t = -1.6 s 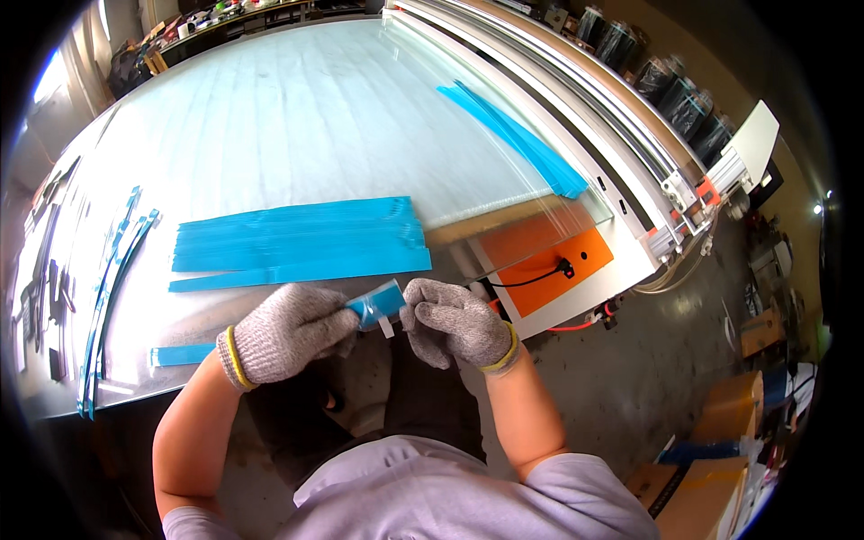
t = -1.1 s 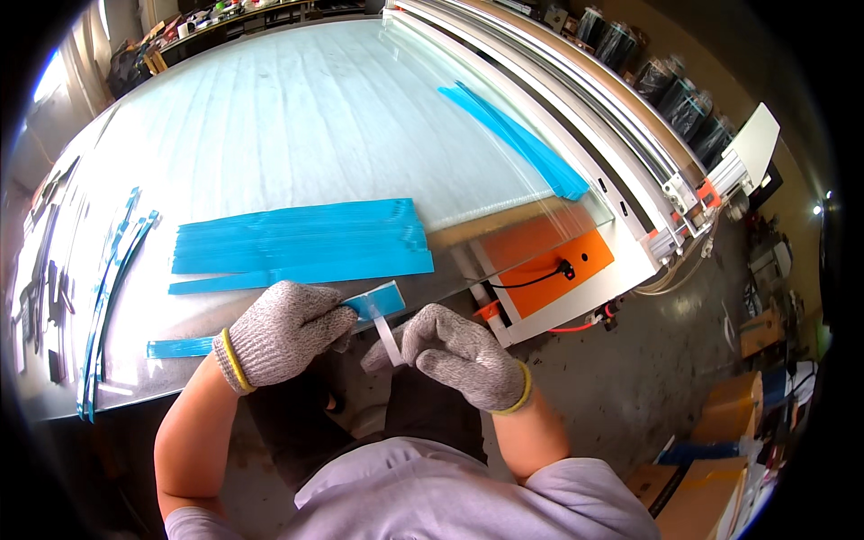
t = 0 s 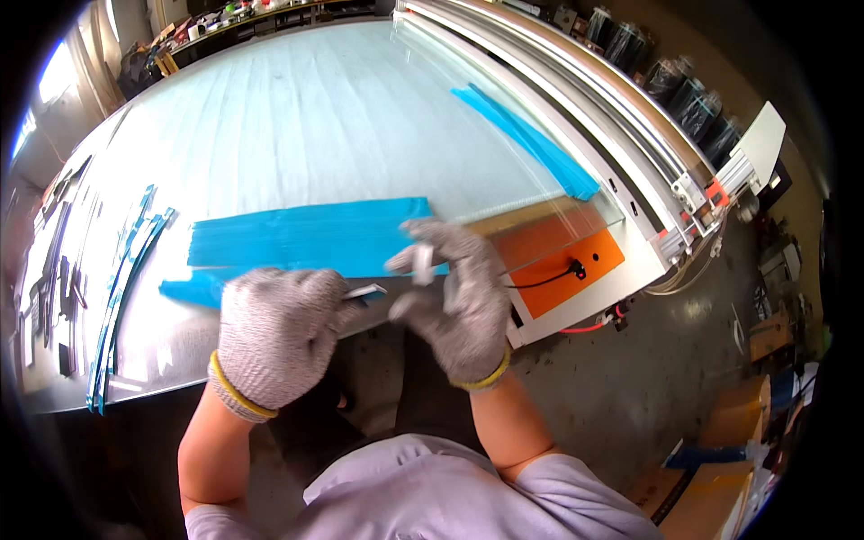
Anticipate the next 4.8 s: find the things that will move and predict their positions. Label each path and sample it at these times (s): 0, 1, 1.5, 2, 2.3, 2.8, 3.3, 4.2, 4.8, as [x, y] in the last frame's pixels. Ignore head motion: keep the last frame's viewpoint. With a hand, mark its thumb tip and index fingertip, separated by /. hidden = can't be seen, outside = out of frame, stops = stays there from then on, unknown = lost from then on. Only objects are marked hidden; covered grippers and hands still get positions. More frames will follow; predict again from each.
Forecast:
bundle of blue strips: [263, 293] [307, 334] [322, 327] [348, 318] [344, 275] [369, 260] [377, 285] [379, 265] [386, 294]
small white tape roll: [423, 263] [528, 314] [546, 296] [560, 267] [505, 266] [433, 278] [358, 289] [373, 318] [366, 299]
left hand: [338, 315]/[326, 309] [286, 350]/[286, 335] [289, 357]/[288, 342] [317, 351]/[315, 338] [318, 318]/[322, 324] [338, 301]/[352, 304] [362, 315]/[355, 315] [347, 308]/[352, 323] [368, 328]/[363, 323]
right hand: [403, 280]/[415, 249] [494, 325]/[524, 308] [520, 300]/[554, 279] [538, 275]/[565, 247] [517, 261]/[513, 252] [356, 297]/[343, 254] [394, 296]/[406, 243] [387, 321]/[387, 321] [409, 296]/[408, 271]

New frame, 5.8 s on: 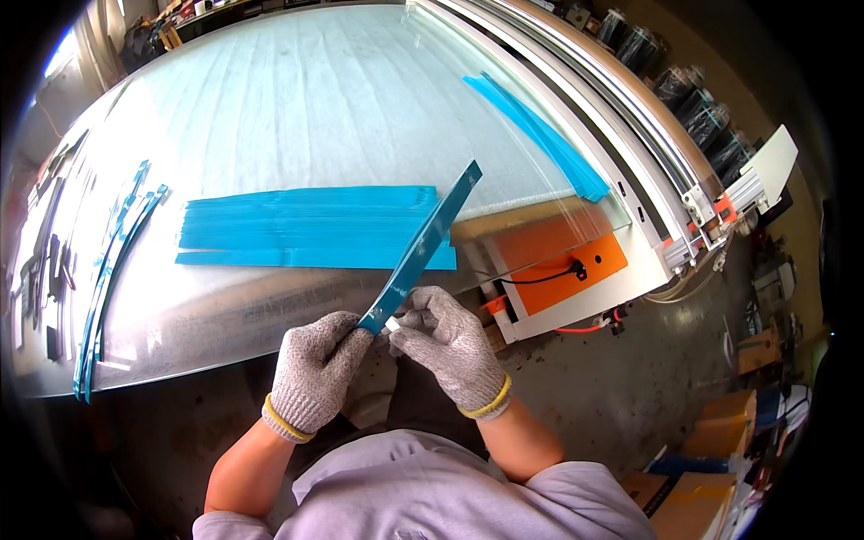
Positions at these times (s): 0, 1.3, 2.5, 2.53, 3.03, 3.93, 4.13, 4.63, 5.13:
bundle of blue strips: [398, 286] [114, 279] [123, 274] stops
small white tape roll: [393, 324] [538, 201] [530, 206] stops
left hand: [364, 334]/[366, 336] [109, 292]/[113, 293] [343, 304]/[350, 289] [342, 304]/[350, 290] [351, 321]/[365, 276] [358, 317]/[362, 300] stops
right hand: [392, 332]/[390, 311] [530, 218]/[542, 183] [457, 306]/[450, 314] [451, 306]/[445, 315] [433, 324]/[443, 323] [432, 329]/[447, 327] [432, 332]/[445, 329] [429, 333]/[441, 325] [449, 322]/[446, 322]

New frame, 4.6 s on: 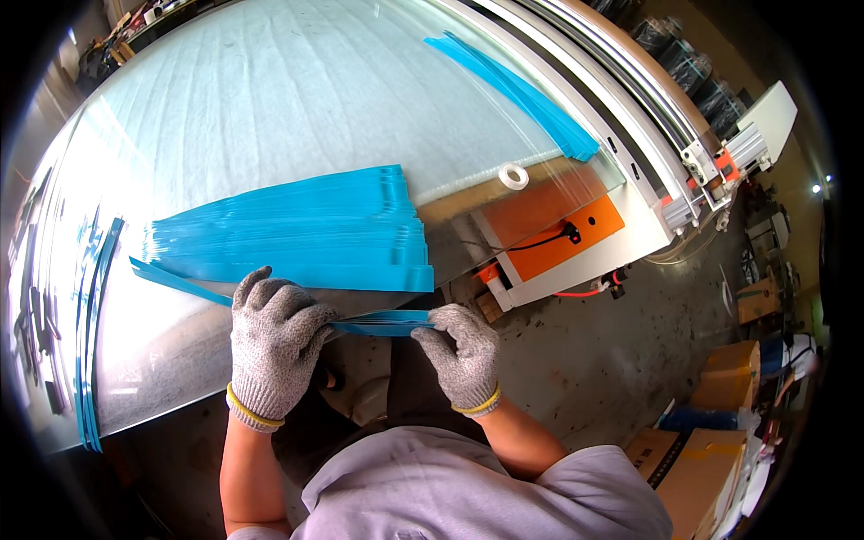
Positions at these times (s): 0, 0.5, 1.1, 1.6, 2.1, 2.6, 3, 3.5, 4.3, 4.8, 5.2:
bundle of blue strips: [281, 312] [280, 317] [285, 315] [280, 318] [282, 319] [280, 318] [282, 317] [277, 313] [264, 306] [269, 311] [265, 324]
left hand: [328, 328]/[330, 314] [326, 324]/[329, 311] [323, 330]/[329, 319] [316, 322]/[324, 305] [323, 327]/[329, 317] [318, 326]/[330, 314] [324, 330]/[335, 311] [320, 327]/[330, 310] [326, 323]/[330, 308] [335, 304]/[335, 244] [291, 332]/[298, 294]
right hand: [411, 334]/[423, 323] [432, 319]/[429, 318] [427, 312]/[430, 308] [432, 311]/[428, 311] [424, 308]/[427, 310] [433, 299]/[424, 276] [414, 318]/[420, 316] [441, 292]/[435, 251] [411, 319]/[415, 262] [399, 321]/[392, 279] [388, 320]/[382, 290]

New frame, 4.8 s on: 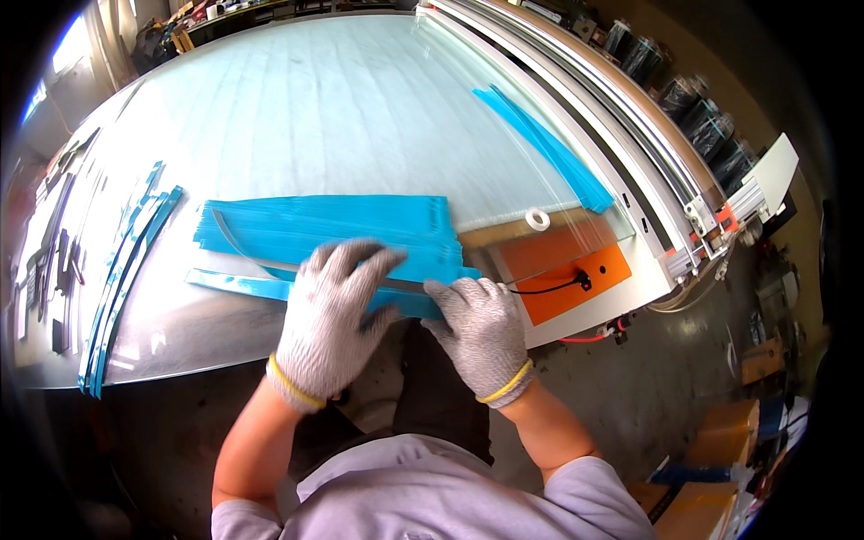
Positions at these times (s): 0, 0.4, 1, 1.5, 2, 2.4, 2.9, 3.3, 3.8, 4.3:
bundle of blue strips: [324, 294] [313, 309] [251, 190] [340, 129] [347, 127] [329, 138] [274, 320] [293, 326] [308, 313] [320, 325]
left hand: [384, 297]/[398, 244] [341, 315]/[344, 290] [277, 162]/[287, 173] [393, 116]/[386, 120] [401, 126]/[392, 133] [378, 130]/[373, 124] [121, 280]/[132, 262] [386, 327]/[392, 298] [396, 313]/[387, 305] [383, 331]/[386, 318]
right hand: [430, 323]/[431, 285] [420, 322]/[419, 295] [376, 320]/[372, 289] [374, 311]/[368, 281] [370, 317]/[365, 283] [371, 322]/[368, 288] [422, 338]/[414, 304] [419, 323]/[418, 294] [426, 315]/[444, 265] [437, 327]/[453, 294]

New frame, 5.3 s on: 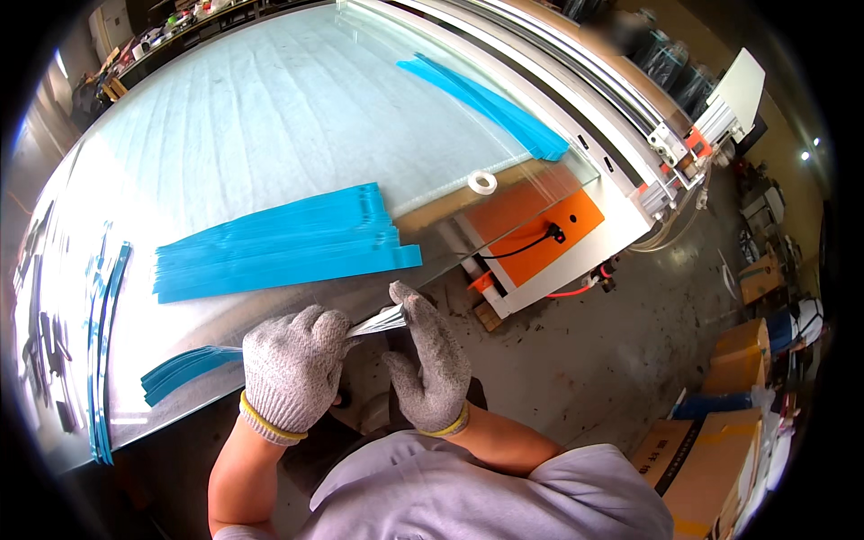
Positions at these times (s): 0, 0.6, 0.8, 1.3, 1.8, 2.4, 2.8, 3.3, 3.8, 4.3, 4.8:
bundle of blue strips: [270, 350] [270, 350] [270, 349] [269, 349] [269, 349] [276, 355] [277, 354] [278, 354] [263, 342] [252, 324] [259, 314]
small white tape roll: [482, 182] [482, 182] [482, 182] [482, 182] [482, 182] [482, 182] [482, 182] [482, 182] [482, 183] [432, 231] [352, 284]
left hand: [337, 343]/[338, 329] [336, 345]/[337, 330] [333, 346]/[336, 329] [333, 344]/[334, 329] [335, 343]/[336, 333] [345, 357]/[345, 345] [355, 357]/[351, 347] [364, 347]/[352, 338] [333, 330]/[326, 334] [314, 298]/[307, 311] [333, 282]/[331, 294]

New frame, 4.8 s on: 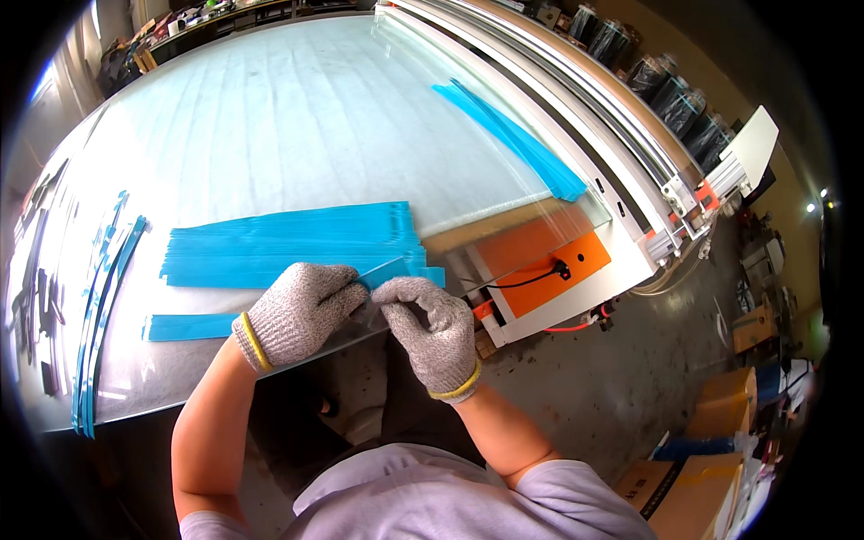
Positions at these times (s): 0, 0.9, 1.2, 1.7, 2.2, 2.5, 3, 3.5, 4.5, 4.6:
bundle of blue strips: [281, 313] [285, 339] [297, 356] [285, 342] [272, 337] [275, 330] [255, 332] [319, 343] [351, 315] [351, 310]
small white tape roll: [381, 297] [413, 383] [407, 314] [407, 359] [405, 343] [404, 332] [402, 310] [505, 309] [500, 283] [467, 295]
left hand: [361, 293]/[354, 303] [366, 343]/[354, 350] [384, 370]/[371, 378] [365, 337]/[356, 345] [377, 321]/[366, 316] [373, 333]/[367, 323] [360, 338]/[348, 320] [298, 351]/[292, 344] stops
right hand: [383, 306]/[379, 295] [453, 381]/[445, 396] [427, 311]/[422, 324] [399, 370]/[403, 342] [379, 337]/[387, 317] [379, 337]/[386, 315] [381, 326]/[400, 271] [472, 318]/[512, 283] [523, 271]/[526, 257] [492, 284]/[492, 274]

